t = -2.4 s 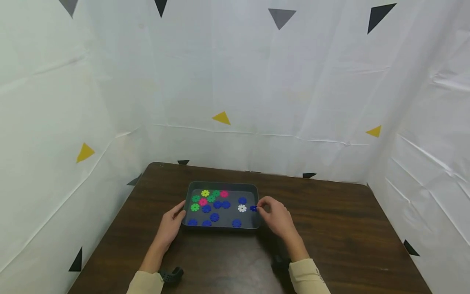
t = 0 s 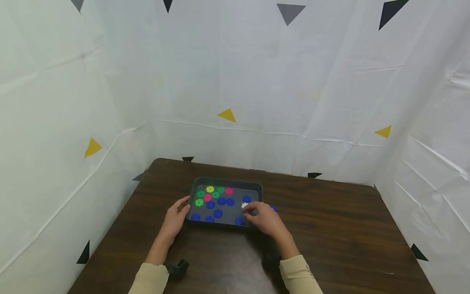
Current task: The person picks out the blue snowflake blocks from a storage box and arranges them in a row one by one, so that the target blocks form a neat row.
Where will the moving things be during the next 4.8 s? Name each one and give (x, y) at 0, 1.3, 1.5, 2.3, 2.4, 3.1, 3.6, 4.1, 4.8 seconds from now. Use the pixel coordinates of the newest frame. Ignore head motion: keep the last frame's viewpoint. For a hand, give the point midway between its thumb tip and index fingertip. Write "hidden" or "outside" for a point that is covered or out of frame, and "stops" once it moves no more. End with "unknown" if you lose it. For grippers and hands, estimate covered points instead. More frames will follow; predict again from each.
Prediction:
blue snowflake block: (239, 220) (238, 221) (238, 221) (239, 221) (240, 220) (255, 209) (270, 204) (283, 209) (283, 212)
right hand: (245, 211) (242, 217) (241, 217) (243, 215) (244, 214) (259, 205) (274, 202) (286, 205) (287, 207)

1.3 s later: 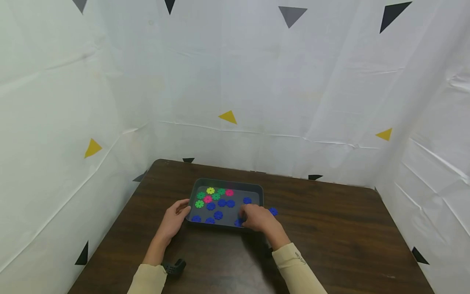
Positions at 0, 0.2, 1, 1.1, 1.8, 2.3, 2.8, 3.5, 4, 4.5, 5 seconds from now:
blue snowflake block: (239, 223) (239, 222) (239, 223) (240, 222) (255, 210) (271, 206) (283, 211) (283, 214) (281, 213) stops
right hand: (243, 218) (242, 218) (244, 217) (244, 216) (260, 207) (275, 204) (287, 207) (287, 209) (286, 208) (286, 208) (276, 201)

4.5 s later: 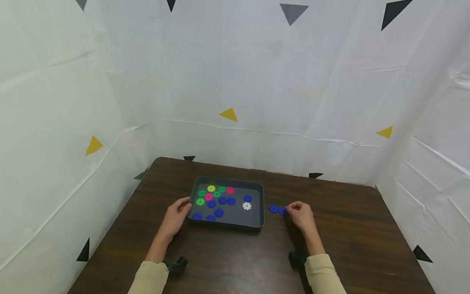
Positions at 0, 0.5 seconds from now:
right hand: (286, 206) (276, 199)

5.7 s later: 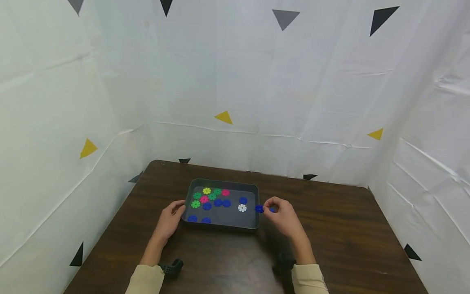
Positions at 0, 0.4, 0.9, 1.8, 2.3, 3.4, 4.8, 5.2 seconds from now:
blue snowflake block: (259, 209) (271, 208) (284, 209) (288, 213) (287, 214) (287, 214) hidden hidden
right hand: (265, 206) (276, 205) (289, 207) (291, 211) (290, 211) (291, 212) (276, 204) (262, 200)

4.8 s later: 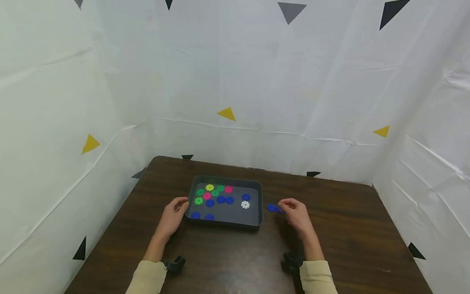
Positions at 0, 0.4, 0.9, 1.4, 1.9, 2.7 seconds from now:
right hand: (279, 201) (265, 198) (244, 198) (235, 197) stops

